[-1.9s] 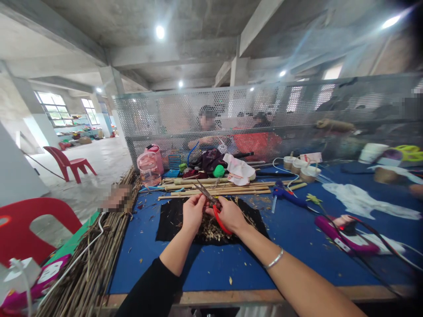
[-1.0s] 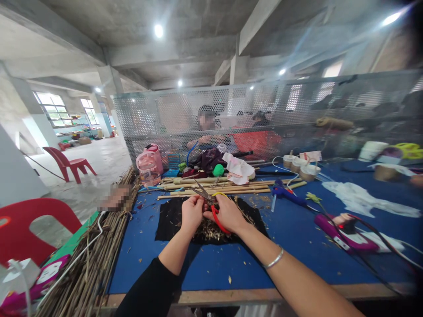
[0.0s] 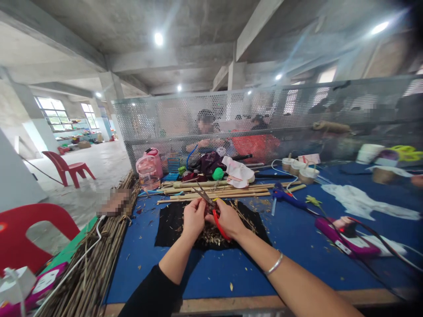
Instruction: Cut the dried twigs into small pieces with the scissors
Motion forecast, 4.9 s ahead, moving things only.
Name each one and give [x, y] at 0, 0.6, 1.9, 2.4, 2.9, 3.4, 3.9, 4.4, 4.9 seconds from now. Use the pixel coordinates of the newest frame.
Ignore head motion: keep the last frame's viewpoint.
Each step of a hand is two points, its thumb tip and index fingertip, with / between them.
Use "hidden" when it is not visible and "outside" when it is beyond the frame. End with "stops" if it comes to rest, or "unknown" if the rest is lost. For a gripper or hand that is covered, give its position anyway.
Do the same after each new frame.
red and yellow scissors: [213, 206] [212, 207] [212, 207] [219, 205] [244, 192] [235, 203] [245, 189] [244, 190] [232, 181]
thin dried twig: [207, 205] [205, 206] [205, 205] [215, 217] [250, 221] [252, 228] [237, 206] [231, 202] [220, 199]
left hand: [206, 200]/[210, 202] [202, 199]/[205, 204] [202, 200]/[205, 208] [196, 210]/[192, 196] [192, 262]/[194, 268] [203, 202]/[203, 198] [212, 202]/[214, 196] [204, 198]/[208, 195] [219, 207]/[220, 200]
right hand: [206, 215]/[213, 210] [206, 213]/[216, 214] [206, 216]/[215, 213] [211, 211]/[220, 212] [234, 193]/[238, 197] [242, 212]/[244, 212] [233, 197]/[240, 197] [229, 191]/[236, 194] [218, 186]/[224, 187]

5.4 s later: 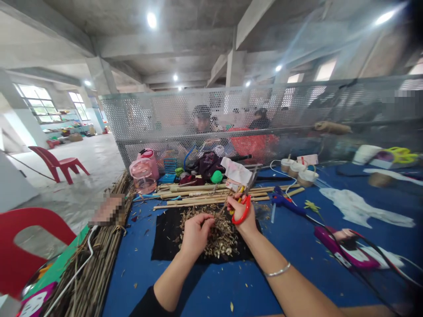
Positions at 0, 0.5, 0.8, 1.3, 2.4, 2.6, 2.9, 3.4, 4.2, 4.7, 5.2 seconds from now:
red and yellow scissors: [245, 194] [230, 203] [231, 200] [234, 227] [232, 238] [230, 239] [228, 235] [230, 236] [229, 232] [231, 211] [218, 205]
thin dried twig: [221, 212] [201, 212] [201, 212] [202, 208] [203, 211] [203, 211] [206, 216] [207, 215] [205, 212] [206, 210] [211, 224]
left hand: [213, 218]/[214, 219] [200, 209]/[200, 204] [198, 210]/[201, 206] [200, 209]/[194, 204] [201, 210]/[200, 208] [204, 211]/[198, 209] [209, 216]/[205, 216] [207, 218]/[206, 217] [203, 216]/[204, 214] [203, 213]/[206, 215] [213, 215]/[212, 214]
right hand: [229, 194]/[237, 196] [230, 211]/[233, 210] [225, 205]/[232, 209] [225, 235]/[233, 236] [229, 226]/[236, 253] [226, 227]/[234, 256] [224, 229]/[235, 254] [226, 230]/[241, 253] [221, 239]/[240, 251] [234, 217]/[234, 220] [211, 220]/[215, 220]

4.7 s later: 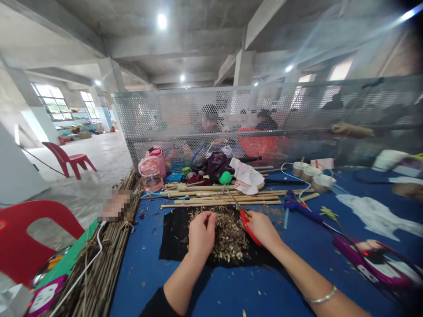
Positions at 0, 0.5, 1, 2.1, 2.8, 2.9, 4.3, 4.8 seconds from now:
red and yellow scissors: [241, 214] [229, 207] [237, 207] [242, 208] [245, 204] [243, 204] [243, 239] [242, 241]
thin dried twig: [217, 211] [222, 226] [220, 216] [225, 214] [222, 210] [218, 207] [218, 211] [217, 211]
left hand: [214, 214]/[216, 216] [225, 217]/[223, 215] [227, 220]/[220, 219] [228, 222]/[225, 220] [228, 220]/[223, 211] [227, 220]/[219, 209] [217, 222]/[216, 220] [216, 220]/[215, 218]
right hand: [245, 220]/[245, 223] [222, 222]/[227, 222] [223, 216]/[230, 220] [226, 214]/[233, 215] [228, 212]/[235, 214] [227, 212]/[234, 214] [239, 226]/[252, 257] [241, 228]/[251, 261]

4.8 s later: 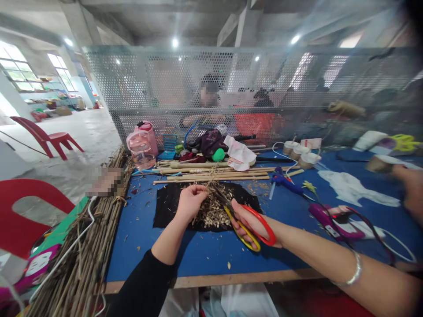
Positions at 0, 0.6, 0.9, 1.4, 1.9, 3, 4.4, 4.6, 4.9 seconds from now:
red and yellow scissors: [233, 210] [232, 211] [232, 206] [233, 211] [233, 213] [231, 209] [229, 209] [232, 209] [237, 176]
thin dried twig: [210, 185] [209, 185] [213, 188] [204, 182] [206, 186] [217, 189] [212, 186] [213, 187] [220, 191]
left hand: [208, 193]/[208, 191] [209, 193]/[208, 191] [212, 195]/[211, 195] [205, 186]/[205, 186] [205, 189]/[204, 186] [205, 196]/[210, 194] [213, 201]/[211, 198] [215, 199]/[213, 197] [222, 202]/[218, 202]
right hand: [232, 199]/[239, 226] [230, 201]/[238, 228] [231, 198]/[240, 221] [232, 204]/[242, 228] [231, 202]/[237, 232] [232, 203]/[239, 227] [230, 203]/[237, 228] [231, 206]/[240, 227] [223, 186]/[231, 191]

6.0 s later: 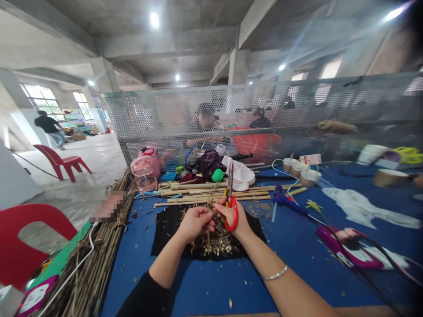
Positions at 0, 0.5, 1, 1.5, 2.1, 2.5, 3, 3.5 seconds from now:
red and yellow scissors: [230, 197] [228, 199] [221, 203] [235, 235] [230, 232] [228, 234] [230, 240] [230, 234]
thin dried twig: [210, 217] [211, 218] [201, 221] [198, 215] [203, 210] [207, 207] [202, 209] [206, 209]
left hand: [217, 213]/[215, 218] [218, 219]/[214, 222] [206, 209]/[205, 214] [199, 205]/[200, 207] [203, 211]/[205, 215] [207, 214]/[209, 216] [203, 212]/[205, 213] [206, 214]/[207, 214]
right hand: [214, 202]/[220, 205] [212, 205]/[220, 206] [209, 205]/[215, 212] [232, 222]/[236, 256] [229, 226]/[238, 255] [229, 226]/[235, 258] [230, 230]/[235, 263] [231, 228]/[237, 257]

